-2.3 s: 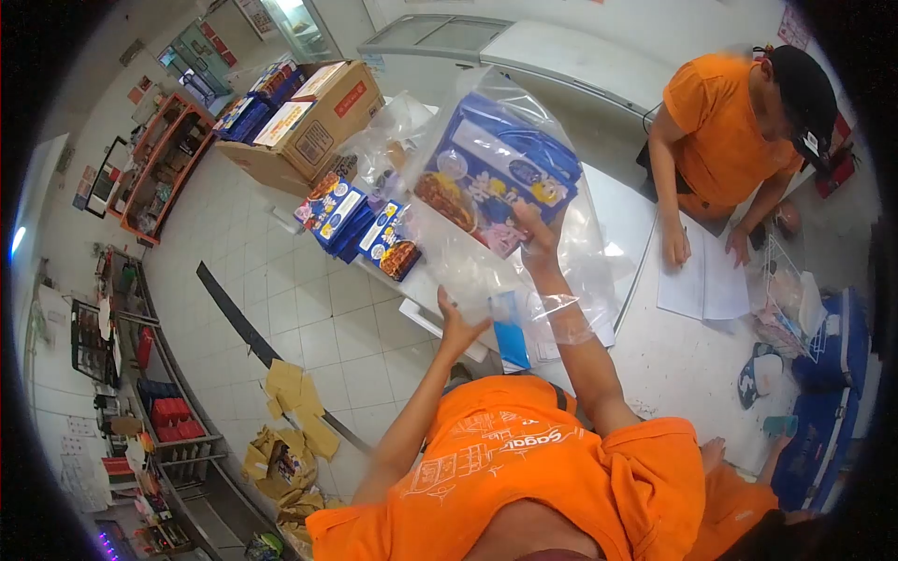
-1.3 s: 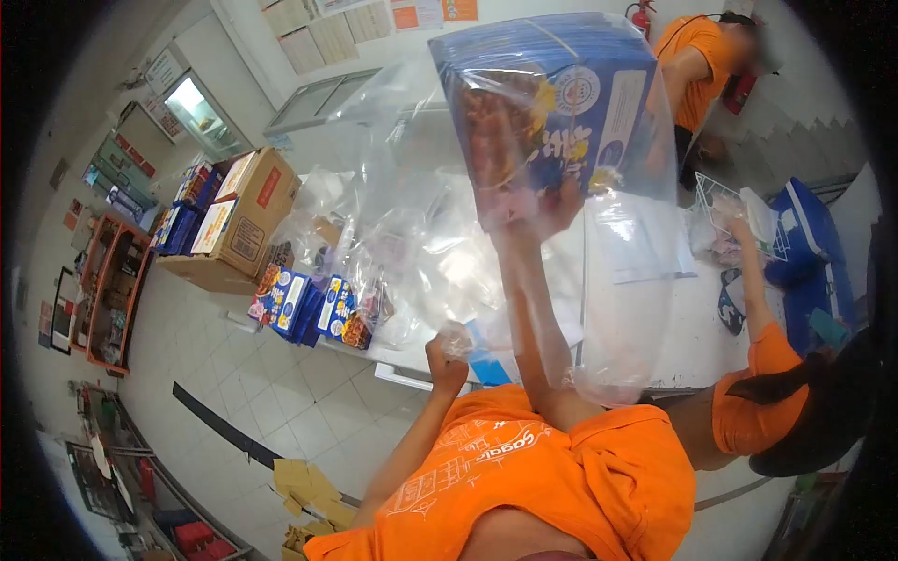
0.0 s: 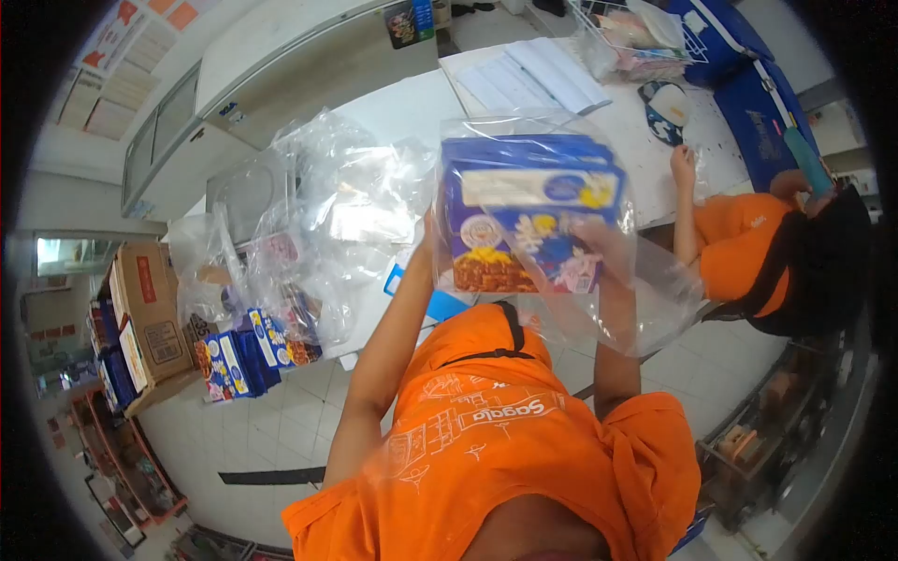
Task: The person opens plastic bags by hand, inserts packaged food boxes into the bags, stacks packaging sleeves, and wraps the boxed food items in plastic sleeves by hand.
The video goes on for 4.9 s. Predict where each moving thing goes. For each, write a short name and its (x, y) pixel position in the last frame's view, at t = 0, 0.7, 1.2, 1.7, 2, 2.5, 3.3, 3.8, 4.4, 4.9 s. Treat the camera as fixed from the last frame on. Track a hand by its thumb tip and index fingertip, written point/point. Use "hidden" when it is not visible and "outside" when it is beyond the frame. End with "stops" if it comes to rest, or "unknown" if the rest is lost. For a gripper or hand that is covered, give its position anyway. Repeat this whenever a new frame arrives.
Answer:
clear plastic bag: (554, 231) (502, 234) (514, 243) (501, 250) (490, 228) (507, 240) (492, 249) (515, 233) (538, 210) (534, 217)
stack of blue food packaging sleeves: (530, 213) (443, 241) (478, 256) (477, 255) (496, 258) (495, 270) (460, 266) (472, 265) (456, 252) (456, 252)
left hand: (449, 178)/(487, 188) (534, 227)/(531, 181) (514, 178)/(504, 170) (449, 218)/(457, 216) (365, 192)/(370, 202) (459, 295)/(446, 246) (420, 312)/(398, 248) (393, 328)/(363, 237) (442, 317)/(428, 247) (349, 360)/(333, 311)
right hand: (593, 227)/(583, 195) (483, 220)/(478, 196) (557, 316)/(562, 293) (598, 319)/(590, 311) (633, 264)/(615, 240) (520, 279)/(515, 266) (490, 273)/(503, 238) (525, 207)/(541, 161) (521, 241)/(510, 229) (425, 221)/(442, 220)

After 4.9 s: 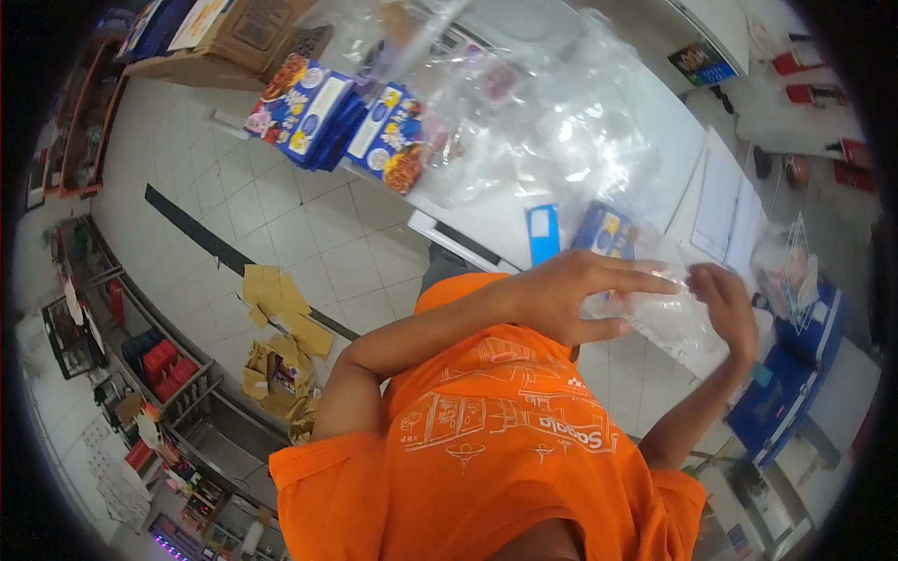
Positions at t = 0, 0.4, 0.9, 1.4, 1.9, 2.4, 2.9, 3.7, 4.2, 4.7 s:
clear plastic bag: (652, 288) (646, 279) (646, 279) (646, 279) (646, 279) (627, 261) (605, 259) (620, 264) (627, 249) (632, 259)
stack of blue food packaging sleeves: (389, 137) (401, 139) (411, 142) (394, 175) (585, 248) (710, 379) (654, 324) (632, 322) (607, 288) (665, 296)
left hand: (622, 322)/(665, 282) (354, 153)/(342, 148) (367, 156)/(360, 153) (302, 130)/(340, 118) (599, 317)/(574, 195) (691, 291)/(685, 277) (674, 321)/(667, 332) (695, 372)/(701, 362) (640, 320)/(665, 342) (681, 373)/(668, 353)
right hand: (699, 271)/(691, 273) (411, 176)/(416, 186) (411, 153)/(420, 159) (423, 187)/(415, 170) (663, 344)/(663, 277) (708, 397)/(721, 362) (678, 333)/(669, 297) (672, 323)/(662, 298) (661, 285)/(645, 278) (702, 303)/(696, 296)

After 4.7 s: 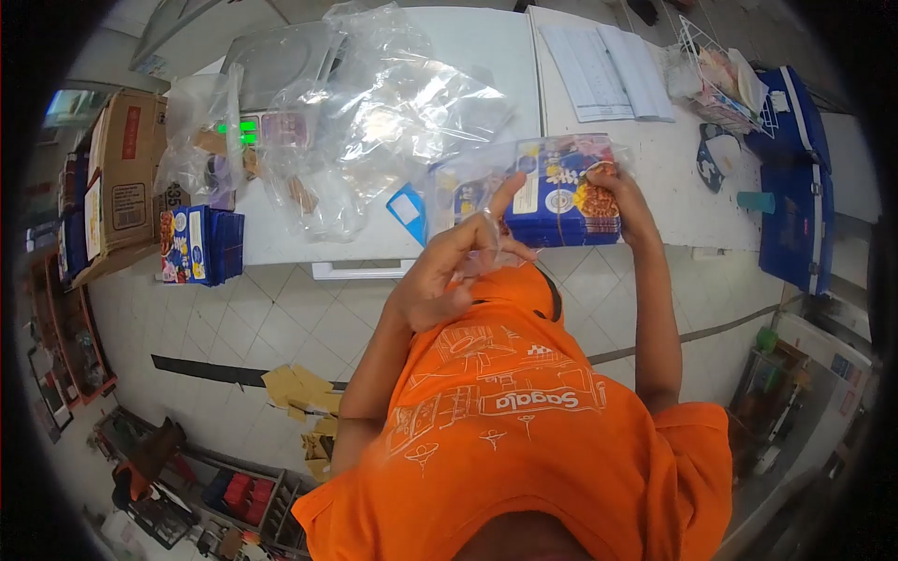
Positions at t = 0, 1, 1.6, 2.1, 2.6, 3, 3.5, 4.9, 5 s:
clear plastic bag: (498, 182) (511, 190) (536, 184) (567, 190) (571, 181) (552, 186) (542, 187) (530, 189) (532, 190)
stack of blue food packaging sleeves: (466, 196) (466, 196) (466, 196) (497, 195) (480, 201) stops
stack of blue food packaging sleeves: (564, 192) (566, 202) (575, 201) (603, 194) (568, 186) (566, 183) (562, 180) (558, 189) (556, 192)
left hand: (477, 286)/(487, 266) (552, 293)/(545, 257) (545, 313)/(540, 252) (504, 289)/(504, 205) (521, 328)/(544, 249) (532, 345)/(557, 271) (536, 347)/(557, 277) (498, 349)/(524, 275) (495, 353)/(522, 281)
right hand: (588, 172)/(586, 170) (584, 206)/(605, 172) (635, 195)/(652, 172) (696, 180)/(691, 167) (558, 182)/(572, 173) (571, 176)/(594, 187) (569, 177)/(594, 190) (560, 182)/(581, 166) (559, 189)/(572, 166)

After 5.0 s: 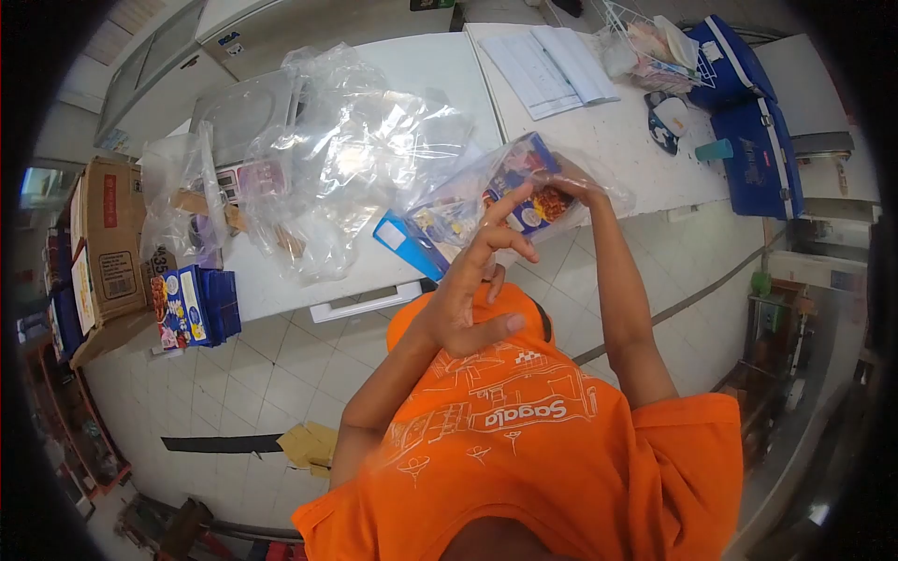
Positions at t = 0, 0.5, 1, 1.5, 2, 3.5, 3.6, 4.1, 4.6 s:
clear plastic bag: (505, 194) (516, 201) (504, 214) (501, 196) (489, 185) (490, 166) (489, 180) (513, 210) (537, 201)
stack of blue food packaging sleeves: (452, 217) (471, 225) hidden hidden hidden (461, 181) (461, 181) (454, 194) (462, 199)
stack of blue food packaging sleeves: (529, 185) (534, 193) (461, 231) (477, 205) (481, 194) (516, 192) (520, 195) (524, 211) (542, 193)
left hand: (522, 315)/(528, 245) (489, 293)/(475, 219) (443, 308)/(449, 196) (385, 264)/(371, 154) (463, 243)/(453, 162) (532, 228)/(521, 209) (500, 236)/(489, 228) (484, 251)/(483, 212) (501, 244)/(499, 209)
right hand: (531, 180)/(538, 159) (530, 200)/(550, 167) (474, 219)/(478, 207) (577, 181)/(569, 128) (494, 201)/(503, 194) (484, 245)/(468, 222) (490, 244)/(475, 217) (597, 198)/(603, 184) (633, 168)/(621, 164)

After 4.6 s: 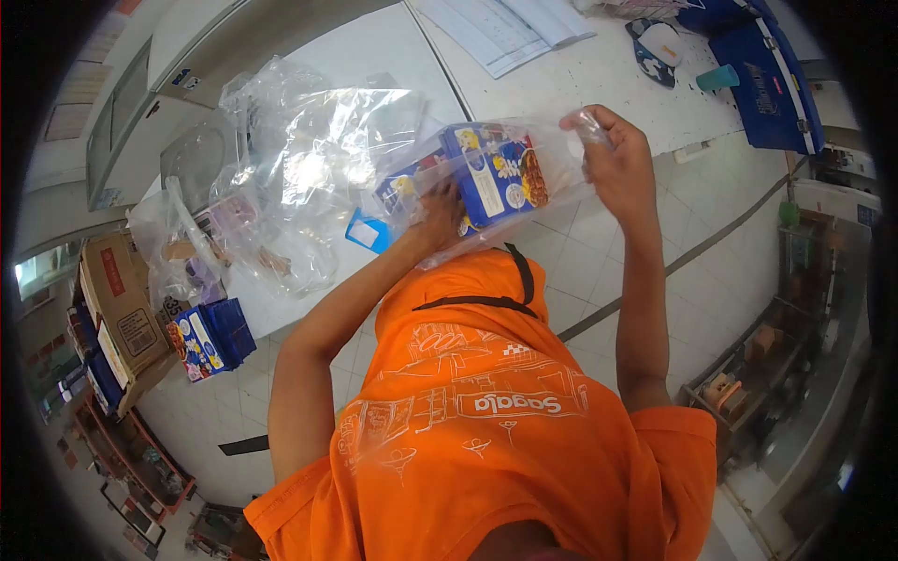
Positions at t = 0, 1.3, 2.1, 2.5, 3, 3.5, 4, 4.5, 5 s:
clear plastic bag: (491, 182) (469, 180) (464, 188) (462, 186) (449, 199) (431, 209) (427, 204) (441, 192) (431, 198)
stack of blue food packaging sleeves: (414, 194) (386, 201) (381, 209) (381, 209) (381, 209) hidden hidden hidden hidden
stack of blue food packaging sleeves: (495, 173) (476, 166) (477, 169) (472, 168) (451, 192) (430, 204) (422, 200) (431, 190) (411, 202)
left hand: (473, 227)/(466, 188) (462, 234)/(463, 200) (487, 214)/(456, 173) (467, 186)/(453, 169) (431, 216)/(425, 211) (378, 282)/(382, 275) (313, 232)/(326, 218) (382, 211)/(392, 220) (362, 213)/(384, 205)
right hand: (586, 132)/(571, 128) (463, 212)/(453, 197) (493, 163)/(499, 161) (487, 166)/(500, 147) (470, 177)/(472, 166) (455, 191)/(470, 168) (468, 167)/(455, 166) (459, 162)/(451, 154) (443, 162)/(439, 150)

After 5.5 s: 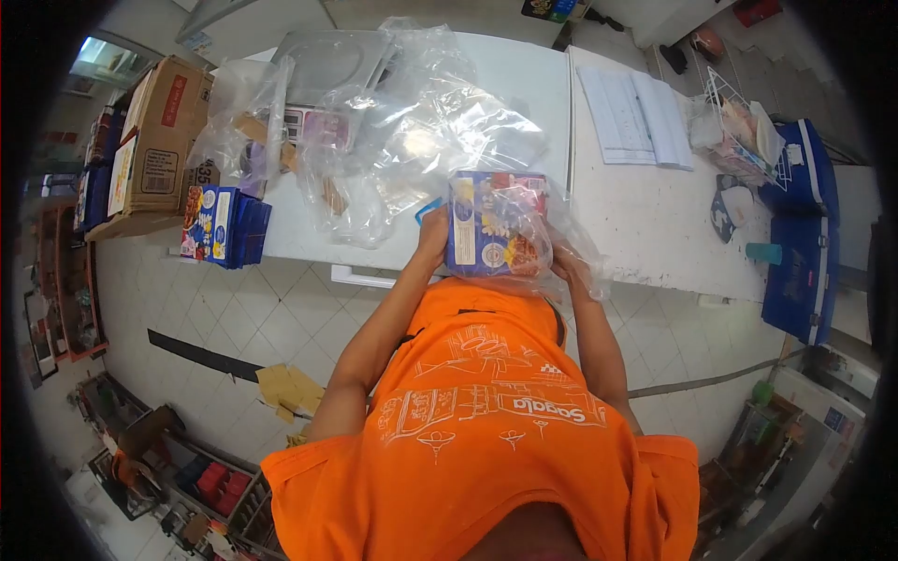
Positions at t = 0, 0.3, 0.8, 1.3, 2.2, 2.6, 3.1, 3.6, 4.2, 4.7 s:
clear plastic bag: (516, 231) (514, 231) (521, 231) (544, 231) (565, 242) (613, 241) (545, 233) (533, 218) (528, 225) (538, 229)
stack of blue food packaging sleeves: (498, 223) (502, 222) (524, 225) (532, 212) (572, 240) (625, 263) (535, 238) (509, 217) stops
left hand: (453, 202)/(468, 208) (460, 203)/(468, 203) (430, 195)/(441, 195) (553, 246)/(547, 218) (493, 278)/(503, 225) (480, 204)/(498, 124) (344, 220)/(377, 202) (472, 211)/(458, 186) (476, 231)/(450, 198) (325, 233)/(337, 215)
right hand: (537, 228)/(526, 222) (538, 226)/(531, 220) (559, 224)/(549, 218) (565, 232)/(576, 212) (649, 249)/(640, 242) (736, 224)/(710, 208) (681, 192)/(652, 192) (547, 193)/(525, 198) (559, 204)/(535, 202) (724, 248)/(715, 217)

